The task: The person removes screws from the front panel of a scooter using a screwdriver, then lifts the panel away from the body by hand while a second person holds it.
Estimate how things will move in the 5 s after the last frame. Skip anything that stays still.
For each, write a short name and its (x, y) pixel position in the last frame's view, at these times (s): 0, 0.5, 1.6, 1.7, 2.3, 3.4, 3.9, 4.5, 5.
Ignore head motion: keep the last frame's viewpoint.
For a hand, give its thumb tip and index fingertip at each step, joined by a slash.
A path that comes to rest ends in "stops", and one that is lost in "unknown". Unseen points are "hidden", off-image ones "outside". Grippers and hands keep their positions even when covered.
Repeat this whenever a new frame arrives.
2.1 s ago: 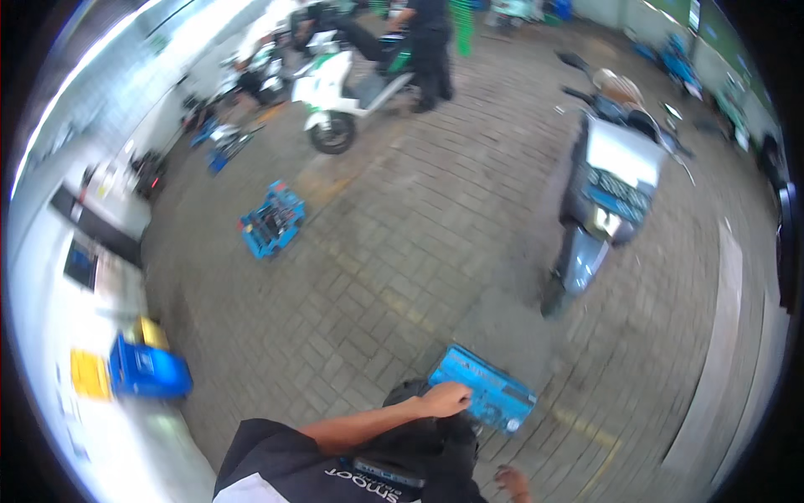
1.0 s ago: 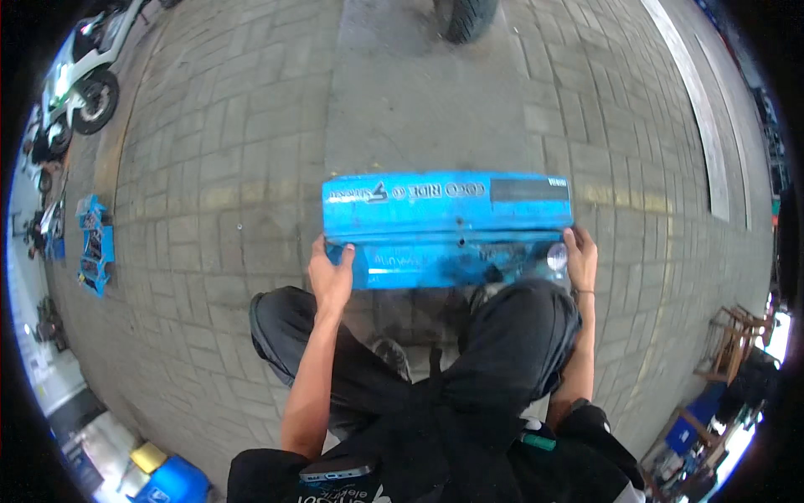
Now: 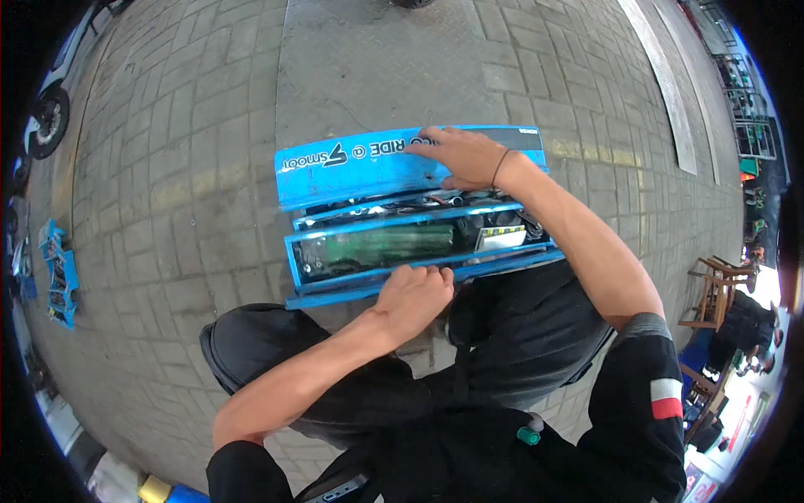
blue metal cantilever toolbox with COCO RIDE lettering: (417, 216) (416, 223) (412, 229) (408, 229) (410, 226) (405, 200) stops
green and yellow sticker sheet with white back: (500, 238) hidden (485, 212) (486, 204) (277, 165) (255, 222) (295, 207) (339, 192) (358, 217)
long screwdriver with green and black handle: hidden hidden hidden hidden hidden hidden hidden (471, 158) (385, 140)
left hand: (428, 290)/(437, 270) (424, 321)/(437, 292) (430, 308)/(440, 275) (447, 296)/(449, 250) (248, 154)/(250, 151) (223, 209)/(226, 202) (266, 193)/(268, 184) (317, 166)/(323, 160) (362, 150)/(351, 138)
right hand: (447, 181)/(410, 148) (475, 203)/(474, 196) (512, 211)/(509, 194) (516, 201)/(508, 181) (415, 190)/(373, 164) (400, 113)/(356, 74) (446, 146)/(438, 138) (543, 161)/(523, 142) (481, 121)/(449, 98)

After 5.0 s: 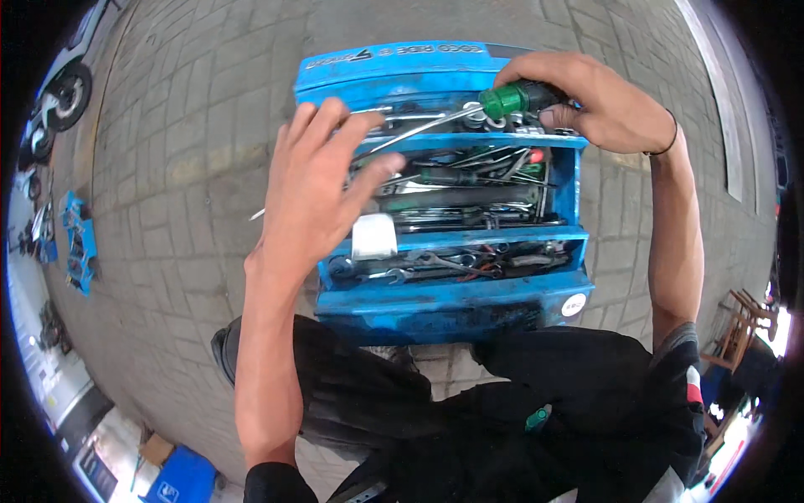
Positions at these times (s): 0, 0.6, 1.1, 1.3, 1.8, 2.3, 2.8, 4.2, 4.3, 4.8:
blue metal cantilever toolbox with COCO RIDE lettering: (446, 195) (446, 195) (446, 195) (446, 195) (446, 197) (447, 232) (452, 228) (460, 182) stops
green and yellow sticker sheet with white back: (374, 236) (337, 183) (310, 141) (249, 130) (228, 131) (287, 95) (269, 106) (249, 48) (241, 47) outside
long screwdriver with green and black handle: (421, 128) (269, 120) (245, 115) (185, 130) (168, 150) (214, 98) (210, 108) (196, 107) (189, 112) outside
left hand: (386, 143)/(372, 125) (269, 143)/(259, 167) (294, 148)/(269, 157) (240, 138)/(223, 156) (211, 140)/(197, 171) (261, 104)/(244, 131) (243, 115)/(226, 144) (245, 82)/(213, 115) (236, 81)/(207, 114) outside
right hand: (550, 118)/(510, 82) (393, 260)/(378, 236) (348, 89)/(346, 69) (402, 18)/(406, 4) (425, 59)/(444, 46) (430, 192)/(417, 155) (417, 346)/(382, 347) (353, 246)/(353, 248) (357, 240)/(364, 244) unknown

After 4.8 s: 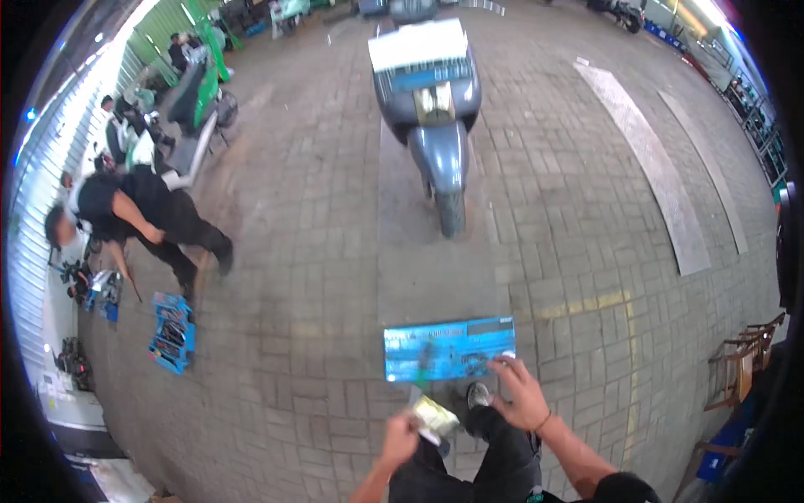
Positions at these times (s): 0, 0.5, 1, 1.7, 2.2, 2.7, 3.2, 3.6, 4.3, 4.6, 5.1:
green and yellow sticker sheet with white back: (433, 417) (495, 381) (532, 264) (563, 60) outside outside outside outside outside outside outside
long screwdriver with green and black handle: (420, 384) (583, 371) (663, 221) (597, 107) (550, 73) (525, 59) (510, 54) (512, 52) (514, 52) (497, 31) (451, 20)
left hand: (415, 422)/(415, 419) (496, 382)/(492, 376) (538, 263)/(529, 253) (560, 51)/(554, 44) outside outside outside outside outside outside (449, 26)/(445, 34)
right hand: (488, 397)/(487, 369) (628, 382)/(627, 368) (679, 257)/(681, 250) (620, 124)/(620, 125) (570, 76)/(566, 78) (545, 63)/(542, 65) (531, 58)/(529, 59) (533, 54)/(530, 56) (529, 48)/(524, 50) (507, 27)/(499, 31) (462, 9)/(455, 12)

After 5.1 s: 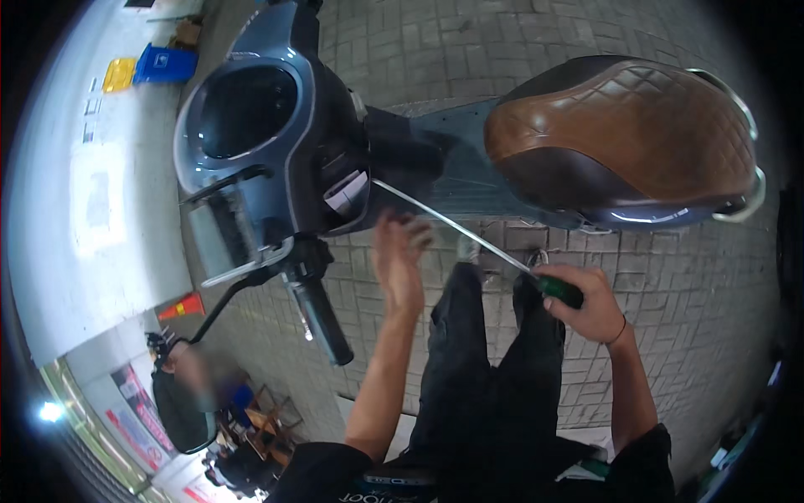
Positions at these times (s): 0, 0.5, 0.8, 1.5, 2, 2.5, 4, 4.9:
long screwdriver with green and black handle: (484, 243) (423, 228) (421, 223) (422, 205) (404, 205) (451, 200) (469, 192) (454, 196)
left hand: (400, 223)/(402, 208) (322, 198)/(306, 181) (311, 192)/(302, 175) (291, 195)/(292, 181) (351, 180)/(355, 172) (394, 169)/(405, 153) (410, 175)/(412, 165) (418, 178)/(414, 174)
right hand: (550, 301)/(538, 271) (492, 264)/(466, 236) (476, 255)/(451, 228) (452, 217)/(431, 211) (434, 229)/(422, 185) (503, 221)/(496, 204) (431, 189)/(439, 189) (414, 188)/(415, 191)

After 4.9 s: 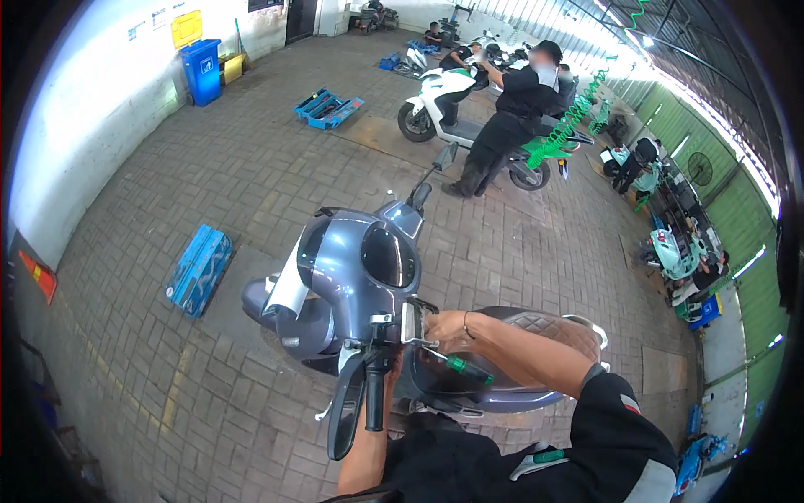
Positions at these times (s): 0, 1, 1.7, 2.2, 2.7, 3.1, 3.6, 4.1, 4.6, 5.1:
long screwdriver with green and black handle: (445, 358) (448, 363) (467, 391) (447, 390) (446, 367) (444, 362) (447, 362) (442, 364) (443, 361) (452, 357)
left hand: (392, 347)/(388, 344) (388, 351)/(386, 342) (361, 337)/(366, 326) (375, 331)/(378, 325) (380, 314)/(379, 307) (380, 312)/(377, 303) (379, 314)/(378, 304) (379, 313)/(378, 307) (386, 317)/(387, 313) (387, 317)/(391, 314)
right hand: (424, 349)/(421, 351) (423, 352)/(412, 346) (441, 367)/(443, 363) (435, 383)/(434, 384) (428, 349)/(431, 356) (432, 345)/(430, 347) (430, 346)/(429, 352) (426, 348)/(423, 350) (426, 343)/(419, 343) (441, 353)/(435, 347)

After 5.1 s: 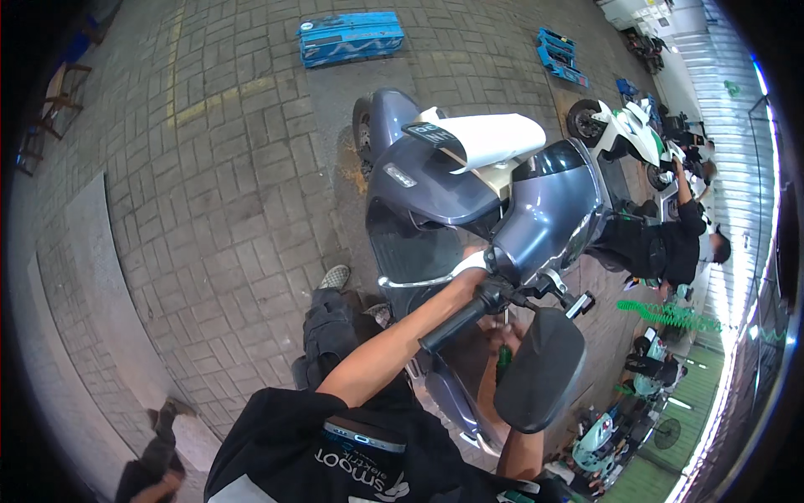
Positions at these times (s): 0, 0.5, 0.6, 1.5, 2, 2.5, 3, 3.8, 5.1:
long screwdriver with green and black handle: (506, 342) (495, 342) (503, 340) (465, 336) (482, 338) (522, 351) (513, 347) (509, 344) (468, 348)
left hand: (502, 257)/(505, 257) (443, 268)/(449, 268) (443, 289)/(446, 288) (481, 253)/(489, 257) (485, 243)/(494, 249) (493, 246)/(499, 256) (501, 282)/(501, 279) (488, 282)/(492, 273) (463, 264)/(466, 262)
right hand: (504, 331)/(503, 319) (482, 364)/(502, 357) (497, 368)/(501, 359) (450, 374)/(462, 357) (462, 370)/(481, 358) (503, 372)/(517, 365) (507, 382)/(512, 369) (510, 358)/(517, 343) (465, 352)/(469, 351)

